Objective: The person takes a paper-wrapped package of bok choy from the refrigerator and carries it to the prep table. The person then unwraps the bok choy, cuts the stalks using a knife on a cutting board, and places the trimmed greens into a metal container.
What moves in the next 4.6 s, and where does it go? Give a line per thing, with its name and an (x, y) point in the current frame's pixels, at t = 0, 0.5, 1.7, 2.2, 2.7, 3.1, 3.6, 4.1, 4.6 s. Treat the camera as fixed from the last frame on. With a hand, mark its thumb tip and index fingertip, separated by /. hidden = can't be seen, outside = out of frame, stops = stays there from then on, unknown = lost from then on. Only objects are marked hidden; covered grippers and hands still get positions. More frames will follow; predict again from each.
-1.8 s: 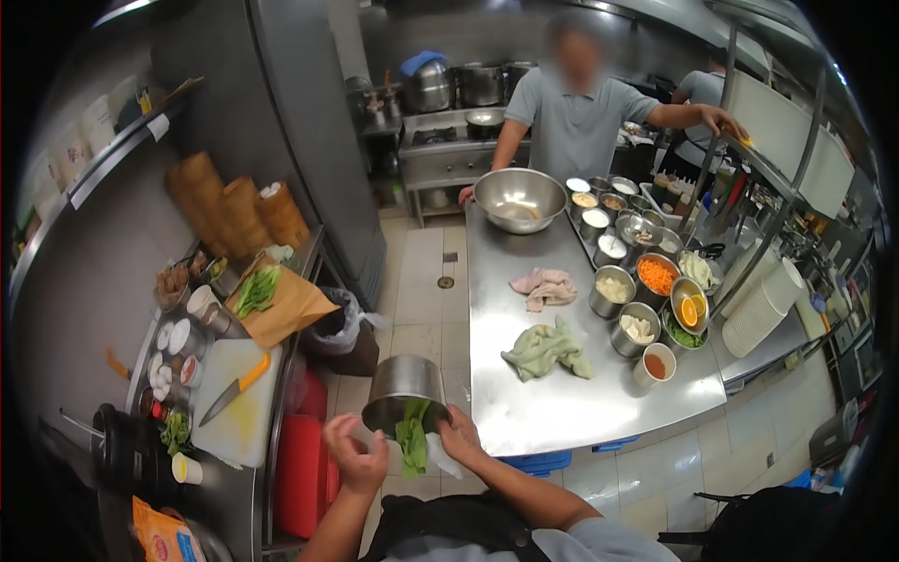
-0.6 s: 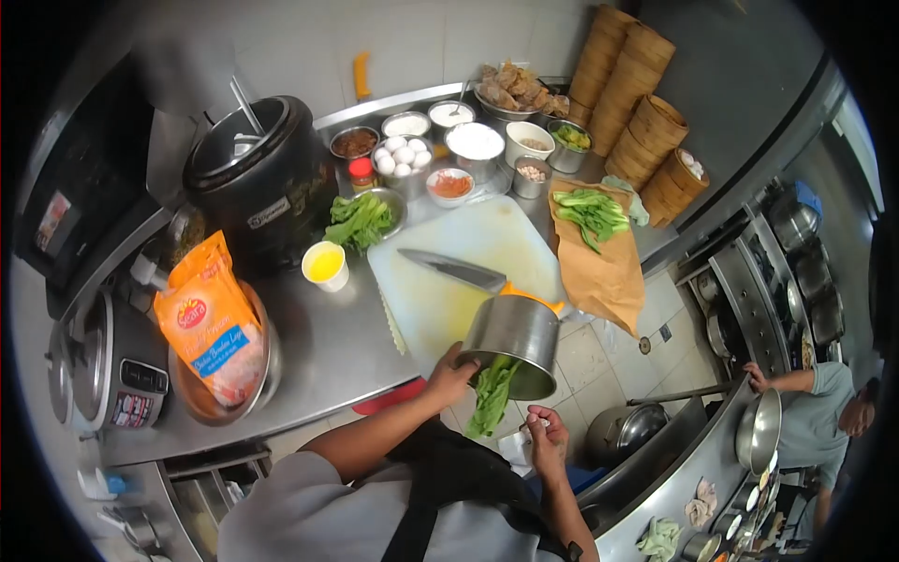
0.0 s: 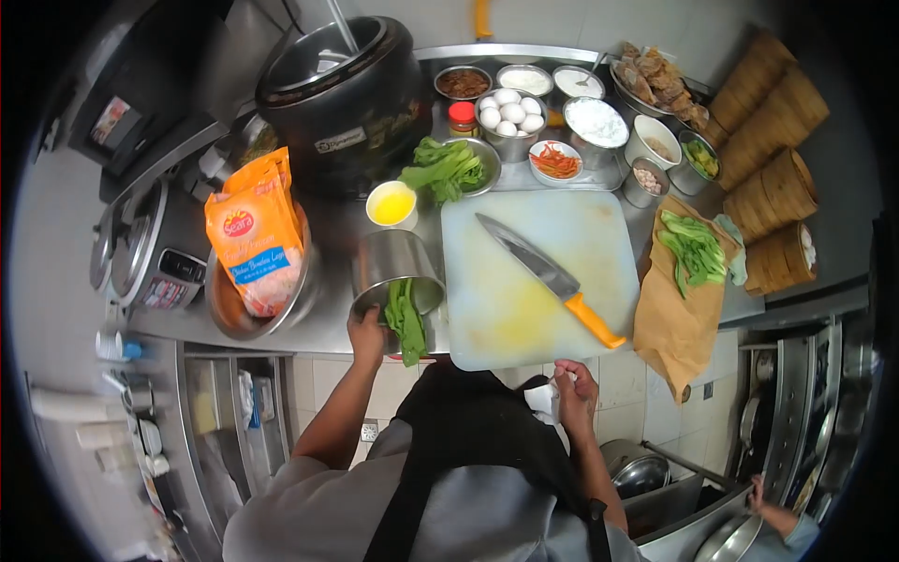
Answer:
crumpled white paper towel: (544, 402) (581, 392) (502, 296) (703, 351) (740, 377) (729, 348) (734, 358) (726, 395) (760, 445)
bok choy stalk: hidden hidden hidden (741, 265) (697, 257) (748, 238) (773, 232) (789, 250) (749, 418)
left hand: (375, 301)/(375, 294) (388, 310)/(363, 300) (499, 305)/(491, 294) (702, 306)/(707, 286) (676, 244)/(680, 231) (736, 219)/(735, 206) (765, 213)/(764, 189) (787, 231)/(795, 207) (751, 429)/(769, 404)
right hand: (558, 367)/(558, 362) (575, 356)/(570, 350) (606, 316)/(631, 289) (711, 340)/(709, 331) (746, 368)/(742, 365) (736, 334)/(732, 329) (737, 348)/(733, 341) (733, 388)/(738, 380) (754, 452)/(771, 442)

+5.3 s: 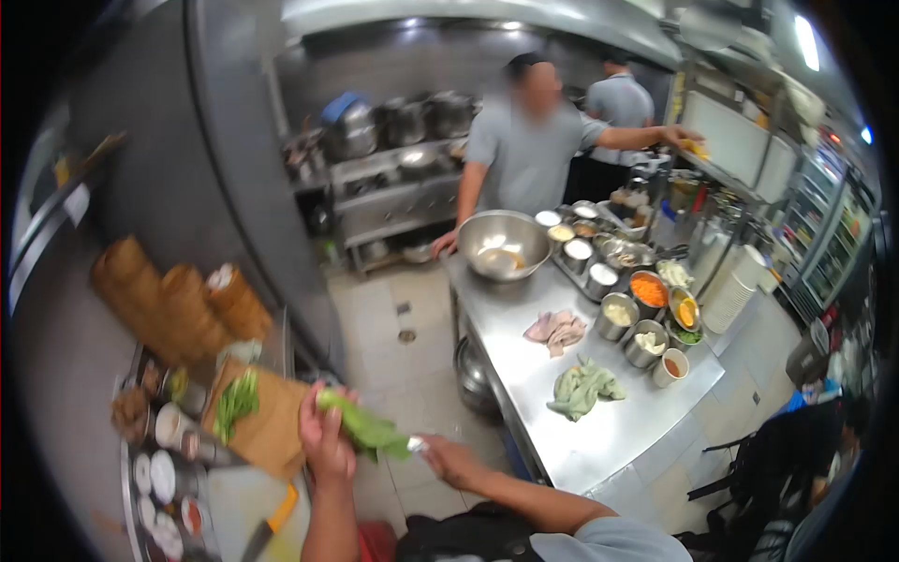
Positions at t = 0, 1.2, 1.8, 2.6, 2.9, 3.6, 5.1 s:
crumpled white paper towel: (417, 447) (429, 525) (459, 540) (494, 529) (414, 519) (315, 499) (231, 435)
chef's knife with orange handle: (270, 524) (270, 524) (270, 524) (270, 524) (270, 524) (270, 524) (264, 488)
bok choy stalk: (362, 424) (418, 535) (404, 539) outside outside (296, 510) outside
left hand: (341, 407)/(324, 382) (398, 529)/(383, 511) (372, 527)/(371, 520) outside/(386, 555) (346, 552)/(335, 542) (294, 498)/(281, 492) outside/(259, 557)
right hand: (425, 451)/(421, 430) (433, 546)/(422, 529) (469, 550)/(457, 538) (489, 536)/(485, 529) (410, 521)/(404, 505) (304, 490)/(304, 485) (283, 478)/(287, 473)

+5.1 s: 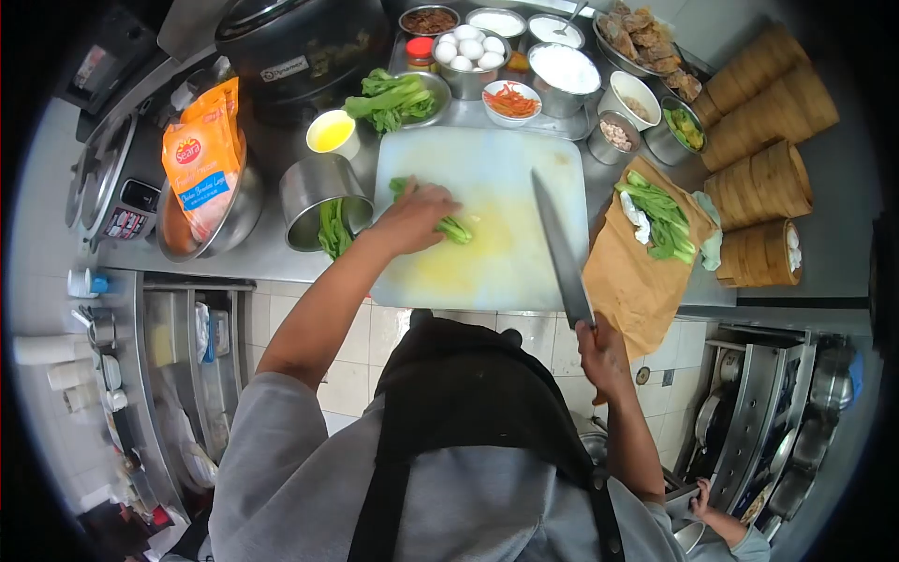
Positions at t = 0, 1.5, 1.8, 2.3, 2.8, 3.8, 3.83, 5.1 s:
chef's knife with orange handle: (567, 274) (513, 294) (497, 280) (566, 283) (490, 214) (510, 224) stops
bok choy stalk: (430, 214) (429, 215) (430, 215) (437, 200) (394, 263) (340, 243) stops
left hand: (438, 231)/(455, 211) (442, 239)/(454, 230) (443, 239)/(454, 230) (444, 213)/(449, 200) (358, 230)/(379, 224) (305, 269)/(300, 261) (305, 269)/(300, 261) (592, 272)/(592, 249)
right hand: (578, 324)/(582, 327) (536, 319)/(551, 325) (512, 297)/(525, 303) (575, 339)/(580, 325) (490, 272)/(507, 239) (437, 279)/(438, 257) (465, 276)/(467, 256) (625, 272)/(632, 263)

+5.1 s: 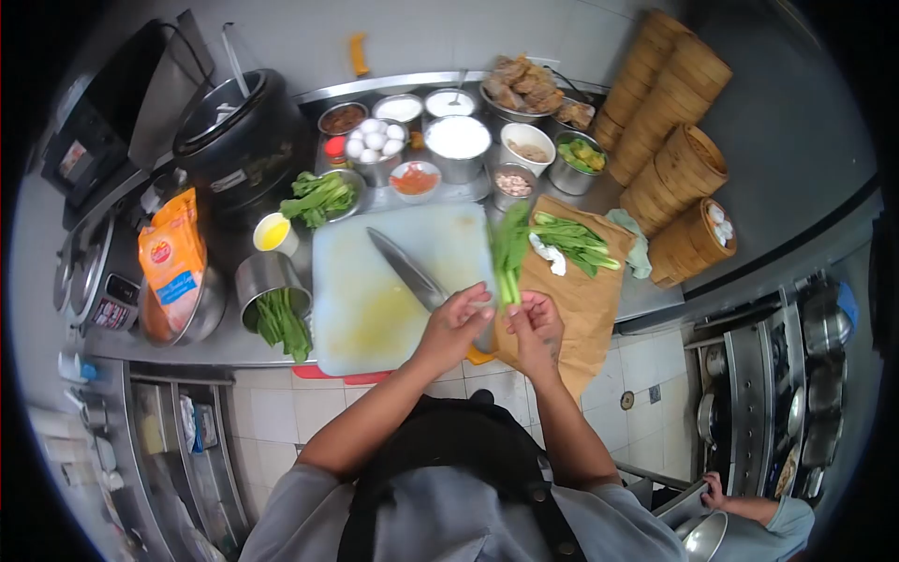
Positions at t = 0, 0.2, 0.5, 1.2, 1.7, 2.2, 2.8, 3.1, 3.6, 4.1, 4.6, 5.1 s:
crumpled white paper towel: (548, 254) (548, 254) (548, 254) (546, 250) (463, 257) (472, 260) (452, 232) (438, 241) (452, 266) stops
chef's knife with orange handle: (424, 287) (424, 287) (424, 287) (424, 287) (424, 287) (424, 287) (424, 287) (424, 287) (413, 286) (443, 307) (454, 359) (430, 351)
bok choy stalk: (510, 253) (455, 264) (439, 269) (412, 292) (429, 276) (439, 298) (393, 312) (392, 329) (341, 299) (339, 307) (349, 300) (348, 301)
left hand: (481, 309)/(481, 290) (468, 297)/(472, 291) (452, 300)/(453, 299) (413, 313)/(418, 313) (434, 302)/(431, 279) (428, 324)/(439, 291) (375, 339)/(387, 324) (368, 348)/(381, 335) (353, 314)/(345, 303) (343, 333)/(342, 316) (356, 315)/(365, 306) (354, 316)/(365, 304)
right hand: (515, 301)/(523, 293) (465, 324)/(476, 307) (450, 330)/(460, 314) (550, 258)/(558, 251) (467, 277)/(477, 262) (454, 268)/(457, 262) (430, 236)/(429, 247) (414, 254)/(428, 250) (430, 324)/(441, 301) (461, 342)/(467, 336) (489, 379)/(500, 379) (468, 373)/(481, 373)

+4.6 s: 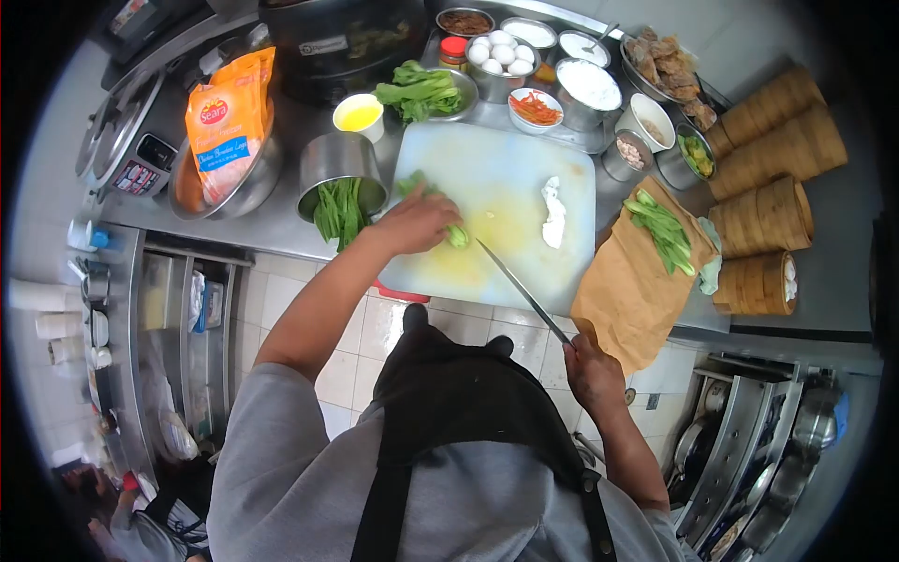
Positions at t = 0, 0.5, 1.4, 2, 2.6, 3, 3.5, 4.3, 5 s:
chef's knife with orange handle: (541, 312) (520, 297) (523, 311) (529, 301) (650, 304) (687, 376) (684, 344) (544, 286) (547, 298)
bok choy stalk: (435, 211) (434, 212) (435, 212) (363, 249) (363, 216) stops
bok choy stalk: hidden hidden hidden hidden hidden (677, 227) (662, 170) (476, 222) (471, 229)
left hand: (442, 231)/(455, 223) (439, 230)/(455, 222) (436, 232)/(456, 219) (368, 221)/(361, 217) (518, 240)/(523, 231) (638, 211)/(647, 204) (627, 127)/(623, 128) (480, 229)/(471, 207) (477, 231)/(471, 211)
right hand: (568, 345)/(577, 347) (552, 332)/(562, 335) (555, 344)/(563, 345) (549, 346)/(559, 349) (629, 348)/(623, 354) (662, 402)/(655, 408) (659, 377)/(652, 384) (569, 358)/(580, 340) (575, 366)/(589, 346)

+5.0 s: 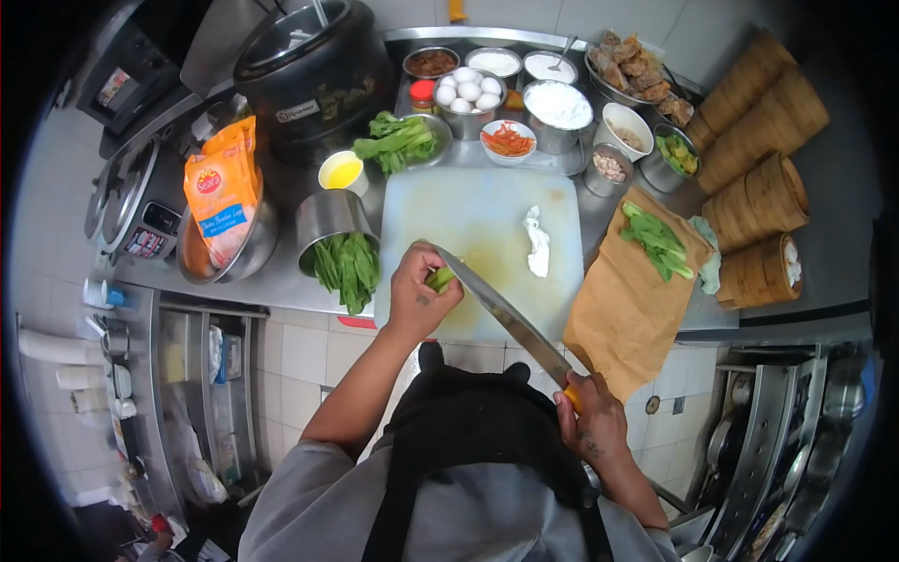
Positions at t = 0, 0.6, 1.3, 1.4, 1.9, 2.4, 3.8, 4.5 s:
chef's knife with orange handle: (524, 333) (526, 314) (517, 349) (515, 346) (515, 342) (514, 344) (593, 350) (674, 403)
bok choy stalk: (440, 280) (418, 293) (411, 286) (414, 286) (413, 284) (414, 284) (349, 273) (349, 273)
left hand: (455, 276)/(444, 260) (441, 300)/(443, 286) (428, 305)/(441, 296) (428, 305)/(441, 296) (429, 304)/(441, 296) (429, 305)/(442, 292) (489, 303)/(495, 289) (640, 216)/(652, 206)
right hand: (560, 394)/(573, 373) (547, 364)/(547, 362) (553, 375)/(569, 379) (553, 374)/(569, 378) (551, 368)/(568, 370) (551, 371)/(567, 372) (605, 393)/(610, 401) (666, 436)/(658, 449)

